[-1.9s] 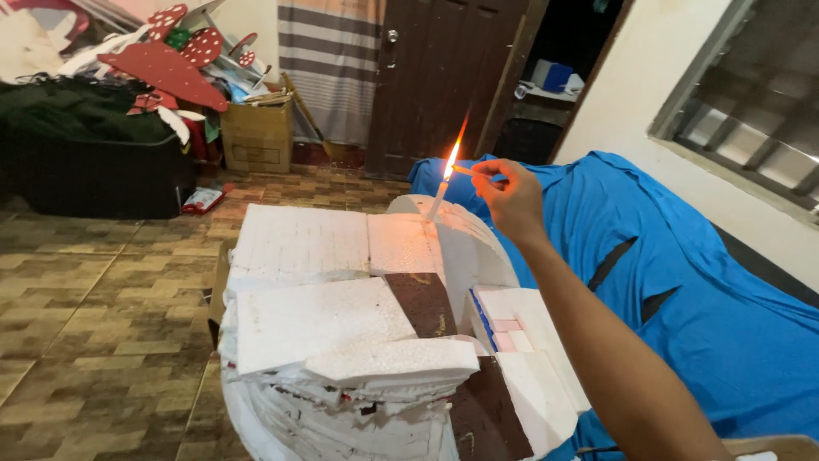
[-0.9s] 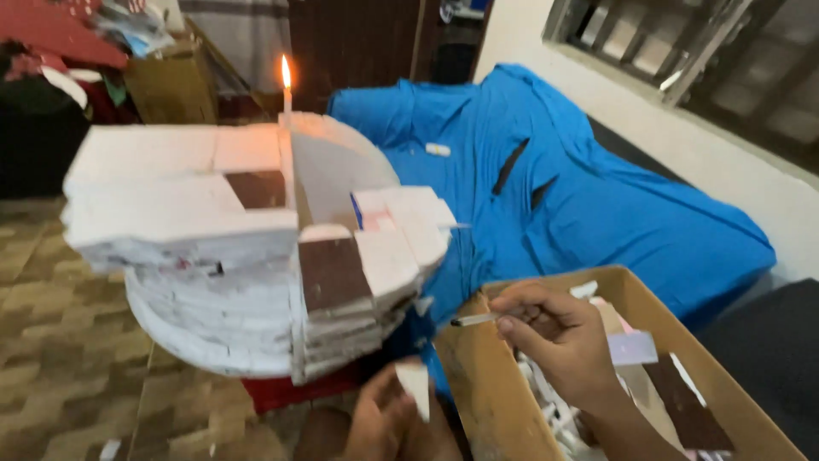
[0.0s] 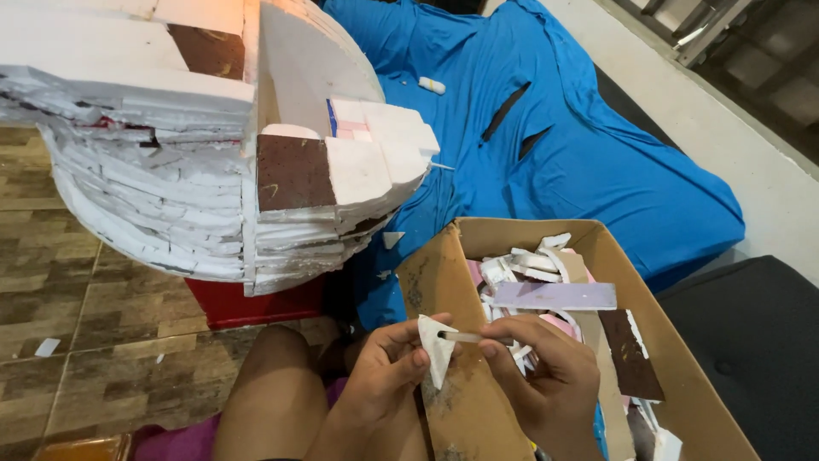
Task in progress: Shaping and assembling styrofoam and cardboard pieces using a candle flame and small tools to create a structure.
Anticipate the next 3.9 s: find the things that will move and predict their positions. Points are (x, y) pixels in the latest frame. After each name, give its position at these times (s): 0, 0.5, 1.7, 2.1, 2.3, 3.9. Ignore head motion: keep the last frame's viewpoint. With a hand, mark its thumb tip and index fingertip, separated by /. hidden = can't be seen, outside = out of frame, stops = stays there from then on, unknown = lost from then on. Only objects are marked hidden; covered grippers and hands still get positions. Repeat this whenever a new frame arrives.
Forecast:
translucent glue stick: (465, 337) (449, 335) (432, 355) (430, 345) (436, 336) (430, 343)
small triangular foam piece: (435, 347) (430, 348) (408, 347) stops
left hand: (424, 357)/(446, 321) (419, 360)/(442, 322) (397, 359)/(421, 323) (394, 356)/(421, 323) (395, 354)/(423, 324) (397, 364)/(408, 324)
right hand: (483, 351)/(487, 334) (465, 347)/(472, 332) (452, 366)/(453, 349) (454, 358)/(444, 350) (458, 348)/(450, 345) (451, 360)/(449, 340)

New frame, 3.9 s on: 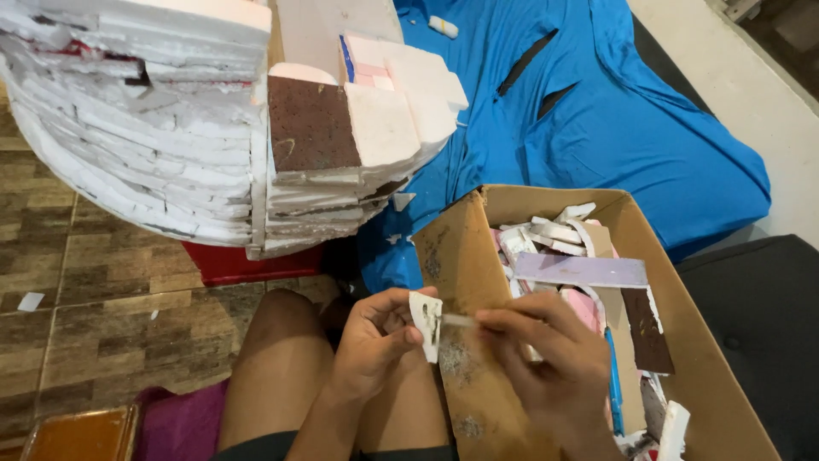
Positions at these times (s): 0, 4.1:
translucent glue stick: (459, 320) (374, 7)
small triangular foam piece: (426, 321) (367, 282)
left hand: (419, 339)/(428, 296) (362, 265)/(384, 280)
right hand: (481, 339)/(482, 319) outside

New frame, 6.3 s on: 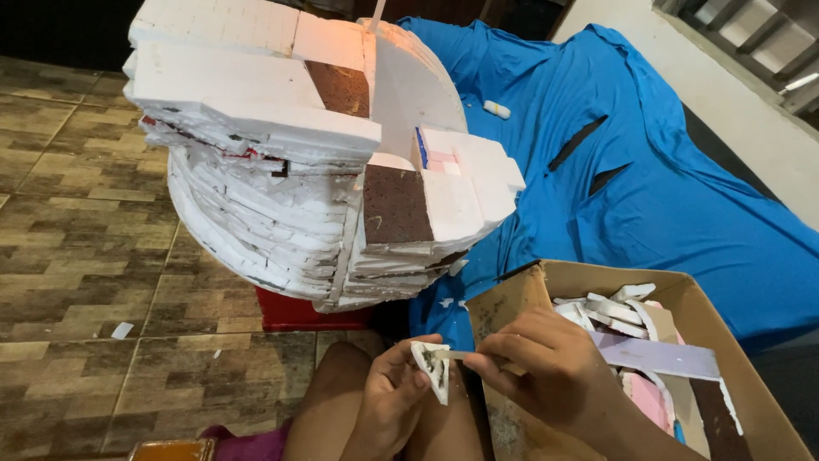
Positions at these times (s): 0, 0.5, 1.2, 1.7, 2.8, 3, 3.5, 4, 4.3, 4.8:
translucent glue stick: (456, 355) (453, 348) (505, 326) (677, 337) (675, 345) (676, 343) (674, 341) (674, 341) (669, 341) (665, 343)
small triangular foam piece: (433, 366) (426, 360) (428, 354) (546, 217) hidden hidden hidden hidden (512, 183) (510, 186)
left hand: (427, 379)/(439, 340) (417, 368)/(437, 335) (423, 367)/(431, 330) (541, 234)/(534, 204) (512, 178)/(502, 160) (510, 174)/(500, 161) (513, 179)/(502, 162) (511, 173)/(506, 165) stops
right hand: (472, 359)/(491, 358) (485, 365)/(466, 350) (534, 342)/(527, 323) (695, 355)/(692, 346) (691, 359)/(684, 351) (693, 357)/(683, 348) (690, 355)/(682, 346) (689, 356)/(683, 346) (683, 358)/(679, 346) (680, 358)/(674, 348)

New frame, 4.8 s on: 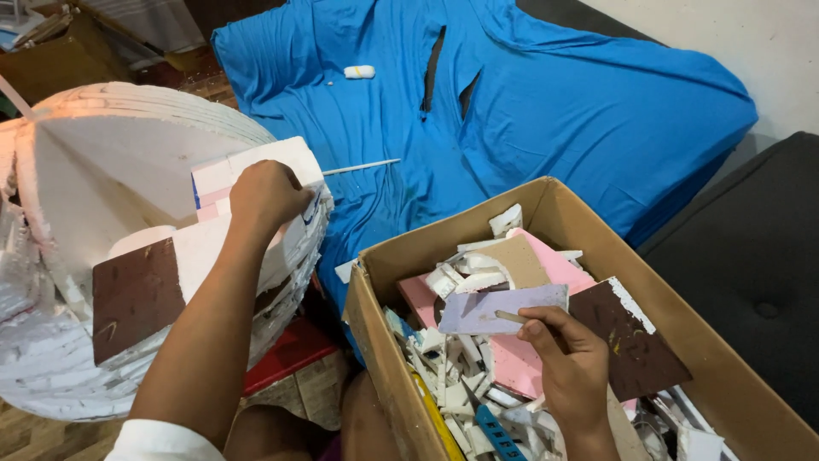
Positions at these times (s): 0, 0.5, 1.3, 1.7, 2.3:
left hand: (306, 197)/(293, 197) (306, 202)/(290, 186) (318, 207)/(307, 198) (276, 182)/(288, 180) (311, 235)/(315, 203)

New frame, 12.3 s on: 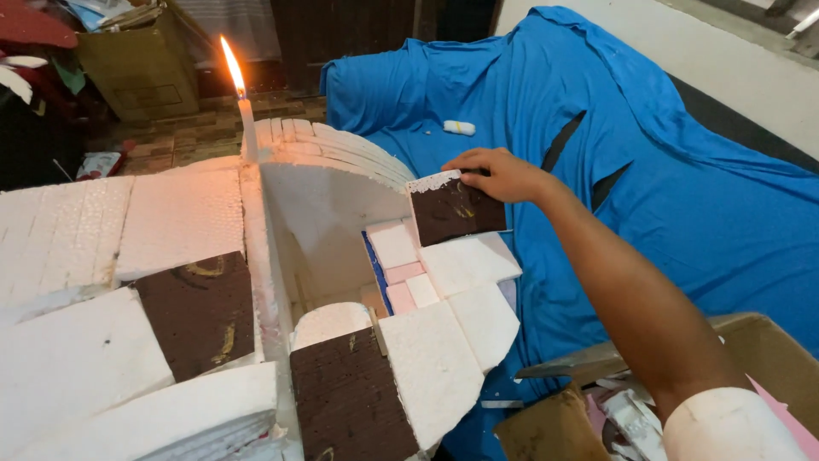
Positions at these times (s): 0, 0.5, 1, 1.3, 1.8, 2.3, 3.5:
brown foam square with a ragged white edge: (457, 207) (449, 183) (528, 347) outside outside outside outside
right hand: (463, 175)/(444, 168) (478, 163)/(460, 147) (606, 387)/(590, 328) outside (718, 441)/(706, 421) outside outside

